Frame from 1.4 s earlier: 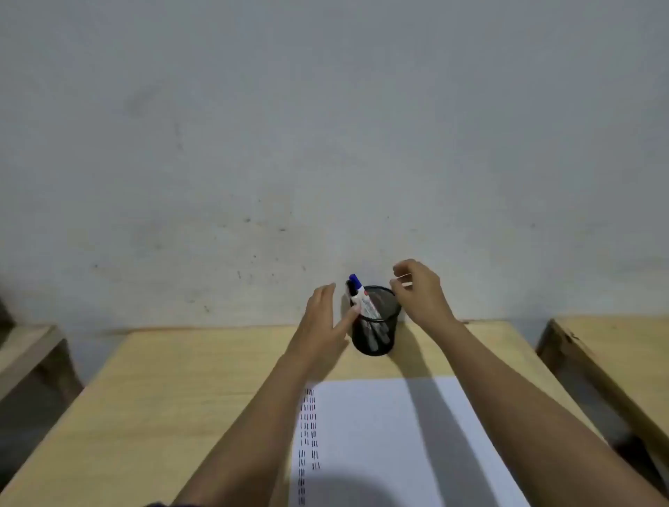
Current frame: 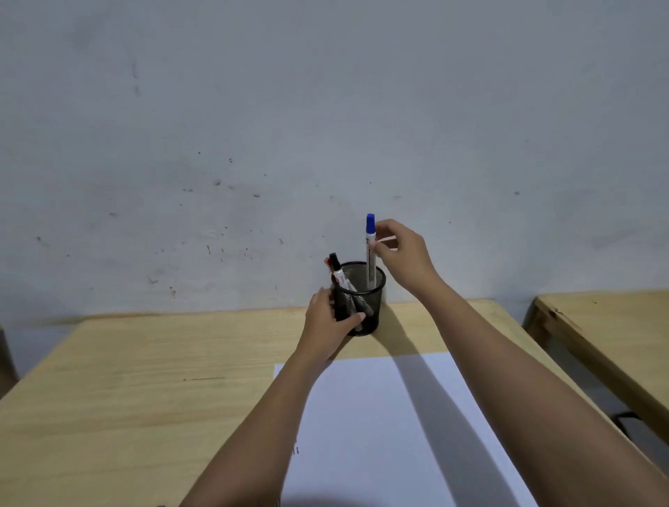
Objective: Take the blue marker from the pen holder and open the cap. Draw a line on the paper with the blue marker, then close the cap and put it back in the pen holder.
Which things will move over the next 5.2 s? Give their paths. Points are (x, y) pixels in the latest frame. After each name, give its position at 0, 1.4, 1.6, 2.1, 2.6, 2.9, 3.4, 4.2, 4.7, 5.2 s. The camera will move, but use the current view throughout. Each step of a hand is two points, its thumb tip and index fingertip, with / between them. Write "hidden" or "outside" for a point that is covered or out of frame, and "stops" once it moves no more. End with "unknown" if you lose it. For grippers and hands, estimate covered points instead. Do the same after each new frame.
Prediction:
blue marker: (371, 254) (368, 366) (382, 373) (367, 371) (392, 371) (379, 374) (374, 403) (327, 434) (329, 433) (370, 409)
blue marker cap: (371, 223) (305, 350) (321, 357) (305, 364) (242, 391) (252, 387) (254, 396) stops
left hand: (361, 314)/(344, 296) (311, 350)/(314, 345) (325, 357)/(330, 351) (297, 358)/(310, 366) (242, 397)/(236, 402) (254, 393)/(250, 400) (288, 458)/(279, 428) outside/(280, 427) outside/(280, 426) (258, 405)/(250, 366)
right hand: (371, 241)/(366, 232) (384, 357)/(388, 349) (377, 347)/(378, 347) (355, 344)/(350, 351) (378, 345)/(376, 353) (363, 348)/(360, 359) (339, 381)/(348, 386) (303, 429)/(312, 422) (303, 429)/(315, 423) (344, 383)/(340, 394)

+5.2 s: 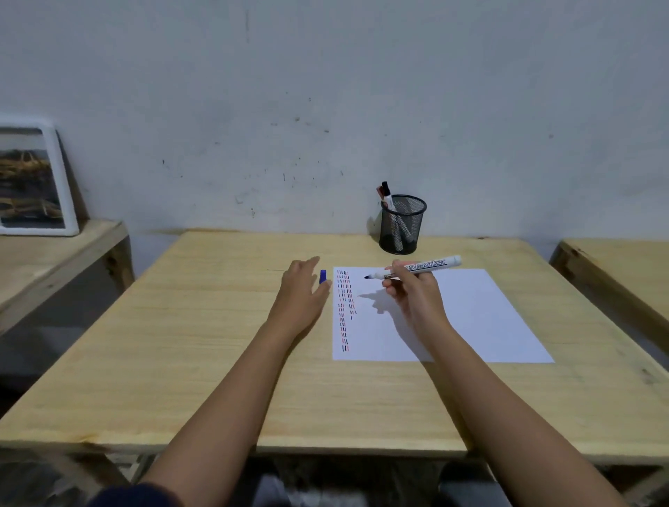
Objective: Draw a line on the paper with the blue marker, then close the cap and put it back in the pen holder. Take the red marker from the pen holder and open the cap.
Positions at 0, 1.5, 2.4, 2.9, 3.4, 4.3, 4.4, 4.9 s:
blue marker: (415, 268) (413, 263) (393, 263) (421, 208) (410, 197) (394, 209) stops
blue marker cap: (323, 276) (368, 259) (368, 231) (428, 167) (416, 166) (387, 182) stops
left hand: (328, 278)/(320, 256) (364, 261)/(365, 252) (362, 226)/(364, 220) (390, 191)/(388, 189) (414, 231)/(394, 208) (413, 228)/(397, 208) (411, 229)/(397, 209) (408, 232)/(397, 209)
right hand: (393, 263)/(390, 268) (391, 254)/(392, 251) (394, 278)/(396, 261) (417, 212)/(423, 200) (410, 179)/(413, 184) (404, 205)/(399, 203) (401, 210)/(396, 206) (398, 211)/(392, 207)

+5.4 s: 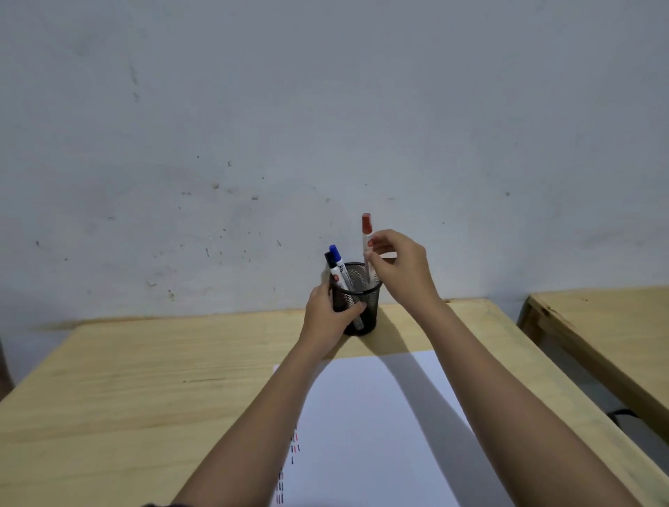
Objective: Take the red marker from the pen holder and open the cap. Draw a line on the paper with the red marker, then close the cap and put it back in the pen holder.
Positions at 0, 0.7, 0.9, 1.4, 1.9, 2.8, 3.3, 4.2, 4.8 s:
red marker: (369, 251) (364, 322) (368, 334) (382, 346) (374, 351) (385, 351) (355, 384) (339, 399) (375, 391)
red marker cap: (367, 223) (346, 317) (327, 327) (326, 360) (317, 369) (251, 386) (246, 408) stops
left hand: (369, 307)/(350, 281) (346, 316)/(353, 311) (325, 324)/(332, 319) (322, 363)/(326, 354) (311, 372)/(317, 364) (257, 392)/(256, 394) (298, 487)/(287, 468) (300, 506)/(281, 428) (265, 405)/(254, 373)
right hand: (370, 252)/(366, 245) (377, 332)/(362, 319) (389, 344)/(382, 327) (396, 348)/(399, 346) (359, 357)/(350, 356) (367, 349)/(368, 354) (314, 412)/(330, 405) (306, 437)/(316, 424) (344, 393)/(343, 399)

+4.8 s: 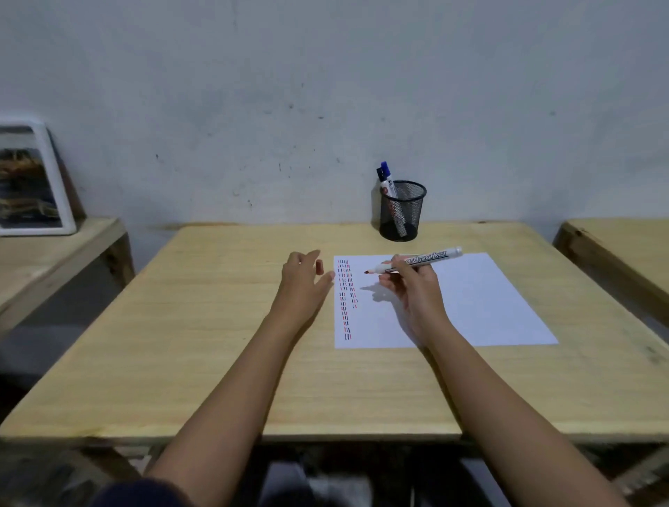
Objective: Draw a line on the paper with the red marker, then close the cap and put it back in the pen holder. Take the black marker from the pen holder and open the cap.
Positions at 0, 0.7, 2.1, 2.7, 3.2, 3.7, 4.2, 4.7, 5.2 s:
red marker: (416, 261) (427, 258) (396, 227) (418, 176) (402, 189) (399, 200) stops
black marker: (391, 202) (391, 202) (391, 202) (391, 202) (391, 202) (391, 202) (390, 196) (399, 167) (392, 181)
red marker cap: (319, 268) (364, 252) (366, 206) (428, 133) (403, 159) (393, 173) (387, 174) stops
black marker cap: (380, 175) (380, 175) (380, 175) (380, 175) (380, 175) (380, 175) (381, 173) (396, 138) (372, 167)
left hand: (331, 271)/(321, 252) (363, 256)/(362, 248) (363, 207)/(362, 198) (397, 163)/(389, 157) (414, 216)/(396, 192) (415, 215)/(395, 194) (406, 220)/(391, 200) (397, 210)/(387, 195) (376, 170)/(379, 162)
right hand: (394, 256)/(393, 259) (408, 248)/(405, 247) (413, 234)/(411, 225) (414, 174)/(422, 165) (403, 181)/(403, 180) (404, 191)/(402, 185) (387, 195)/(387, 194) (398, 162)/(397, 162) (393, 185)/(384, 183)

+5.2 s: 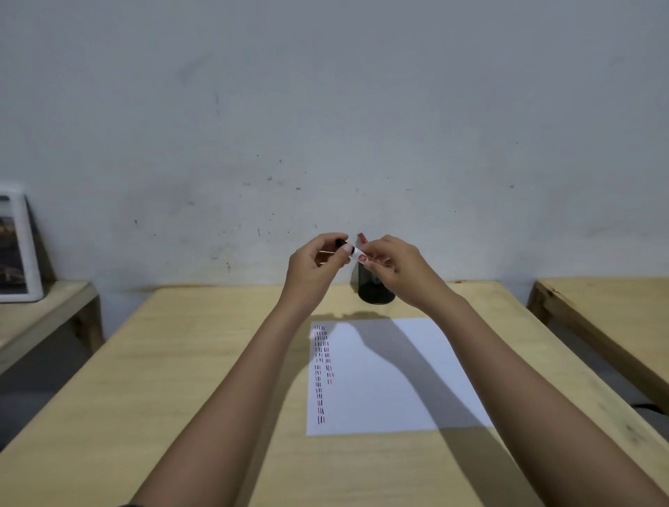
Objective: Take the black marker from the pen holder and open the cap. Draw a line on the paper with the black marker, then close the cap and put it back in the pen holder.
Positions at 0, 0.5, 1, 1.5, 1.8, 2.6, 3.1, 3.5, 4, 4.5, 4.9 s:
black marker: (363, 258) (359, 317) (358, 345) (377, 334) (376, 339) (370, 370) (360, 366) (357, 366) (368, 366) (392, 357) (394, 354)
black marker cap: (343, 246) (314, 305) (317, 335) (276, 348) (281, 348) (284, 356) (284, 356) (284, 356) (284, 356) (287, 347) (331, 342)
left hand: (347, 247)/(350, 240) (314, 295)/(320, 291) (317, 323)/(321, 331) (281, 342)/(282, 349) (286, 350)/(281, 354) (331, 412)/(315, 365) (330, 412)/(314, 366) (331, 412)/(314, 365) (332, 413)/(315, 366) (289, 351)/(294, 344) (329, 343)/(330, 338)
right hand: (365, 260)/(356, 257) (373, 303)/(375, 300) (363, 316)/(357, 319) (379, 312)/(374, 312) (377, 316)/(373, 323) (355, 340)/(365, 344) (342, 355)/(353, 354) (341, 357)/(351, 356) (347, 354)/(358, 354) (374, 333)/(372, 340) (374, 325)/(376, 332)

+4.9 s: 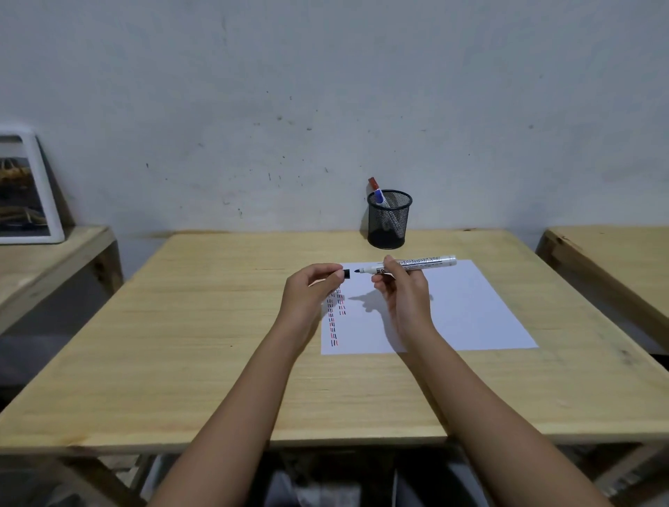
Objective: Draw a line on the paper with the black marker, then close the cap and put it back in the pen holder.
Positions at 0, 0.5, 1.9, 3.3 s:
black marker: (408, 266) (405, 264) (397, 210) (386, 206)
black marker cap: (344, 274) (357, 274) (393, 171) (382, 181)
left hand: (342, 274)/(342, 270) (357, 274)/(358, 269) (388, 172)/(383, 166) (400, 216)/(383, 202)
right hand: (385, 257)/(388, 263) (382, 258)/(384, 265) (394, 215)/(396, 206) (384, 197)/(385, 191)

